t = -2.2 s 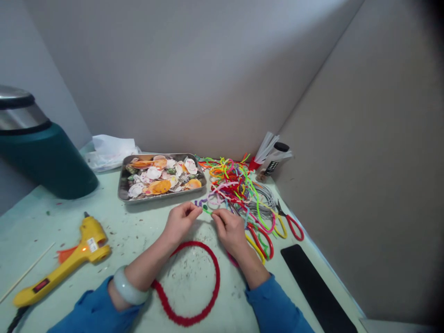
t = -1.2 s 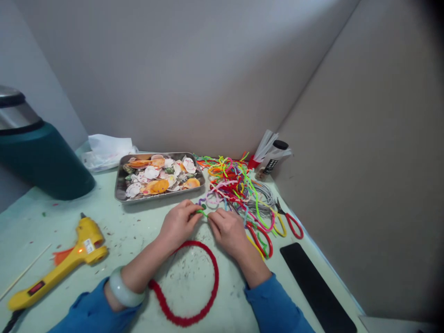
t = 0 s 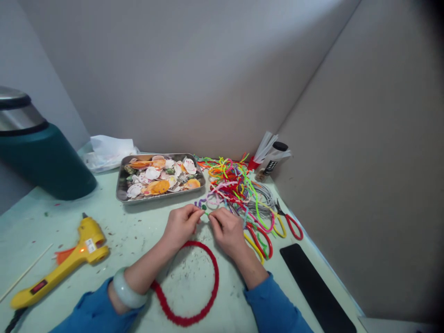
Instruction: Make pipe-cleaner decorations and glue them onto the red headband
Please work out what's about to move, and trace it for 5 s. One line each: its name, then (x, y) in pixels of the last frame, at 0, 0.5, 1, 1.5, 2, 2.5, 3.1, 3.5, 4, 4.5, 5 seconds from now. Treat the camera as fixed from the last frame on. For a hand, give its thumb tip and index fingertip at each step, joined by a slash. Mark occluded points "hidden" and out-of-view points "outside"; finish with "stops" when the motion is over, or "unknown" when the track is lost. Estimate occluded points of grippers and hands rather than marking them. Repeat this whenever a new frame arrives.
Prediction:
left hand: (203, 211)/(201, 220) (204, 206)/(202, 215) (201, 216)/(204, 212) (204, 217)/(205, 220) (203, 208)/(199, 220) (200, 205)/(200, 216) (202, 216)/(202, 219) (204, 213)/(198, 223) (201, 206)/(197, 218) (201, 205)/(202, 209) (201, 214)/(202, 215)
right hand: (212, 217)/(209, 220) (206, 221)/(203, 226) (210, 217)/(207, 218) (214, 214)/(210, 212) (206, 221)/(204, 227) (209, 219)/(207, 224) (211, 216)/(208, 214) (214, 215)/(212, 217) (204, 224)/(205, 232) (210, 220)/(210, 227) (212, 218)/(208, 219)

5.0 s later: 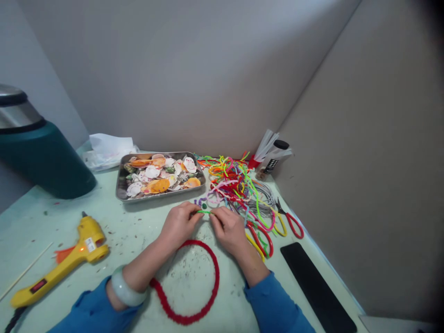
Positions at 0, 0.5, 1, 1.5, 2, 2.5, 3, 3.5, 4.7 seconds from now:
left hand: (201, 213)/(203, 214) (206, 224)/(204, 230) (206, 214)/(202, 220) (201, 205)/(198, 214) (208, 210)/(202, 216) (205, 206)/(202, 216) (202, 215)/(205, 215) (203, 217)/(203, 221) (207, 211)/(203, 214)
right hand: (212, 217)/(209, 217) (217, 213)/(213, 217) (219, 211)/(216, 217) (206, 221)/(204, 228) (209, 216)/(207, 217) (209, 216)/(206, 218) (209, 217)/(206, 218) (216, 213)/(212, 215) (212, 213)/(209, 216)

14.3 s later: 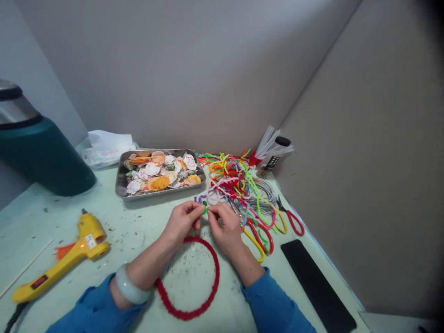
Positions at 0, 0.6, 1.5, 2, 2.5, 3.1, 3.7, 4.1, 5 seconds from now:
light green pipe cleaner: (206, 209) (207, 209) (207, 211) (206, 206) (207, 208) (207, 208) (207, 210) (204, 218) (188, 248)
red fuzzy headband: (217, 270) (217, 270) (217, 270) (217, 270) (217, 270) (217, 270) (217, 270) (219, 272) (215, 281)
left hand: (208, 206)/(204, 214) (208, 206)/(204, 213) (207, 206)/(204, 214) (208, 205)/(207, 212) (208, 207)/(205, 215) (208, 207)/(204, 215) (203, 205)/(203, 207) (192, 240)/(192, 237) (183, 257)/(187, 248)
right hand: (212, 214)/(206, 215) (211, 209)/(209, 214) (211, 212)/(209, 215) (211, 210)/(209, 210) (210, 211)/(208, 211) (213, 206)/(211, 212) (212, 208)/(211, 212) (208, 217)/(208, 221) (192, 245)/(192, 249)

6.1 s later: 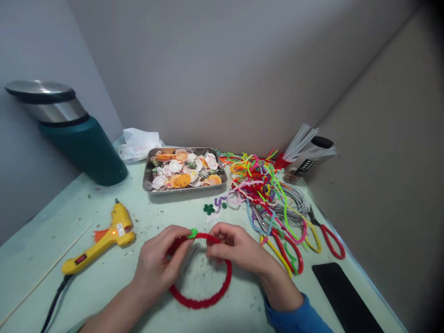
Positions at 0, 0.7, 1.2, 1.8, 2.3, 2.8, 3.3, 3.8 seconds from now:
light green pipe cleaner: (193, 233) (198, 250) (198, 247) (195, 248) (194, 245) (195, 241) (195, 239) (195, 235)
red fuzzy headband: (223, 250) (224, 235) (225, 234) (225, 232) (226, 225) (224, 225) (226, 225) (228, 228)
left hand: (189, 245)/(193, 239) (202, 247)/(201, 254) (200, 244)/(198, 255) (197, 242)/(198, 263) (197, 240)/(197, 251) (198, 240)/(198, 245) (199, 241)/(200, 236) (197, 235)/(191, 235)
right hand: (209, 247)/(211, 246) (212, 238)/(208, 234) (212, 237)/(208, 233) (216, 232)/(209, 230) (221, 222)/(219, 226) (220, 224)/(217, 223) (223, 223)/(220, 223) (225, 223)/(221, 221)

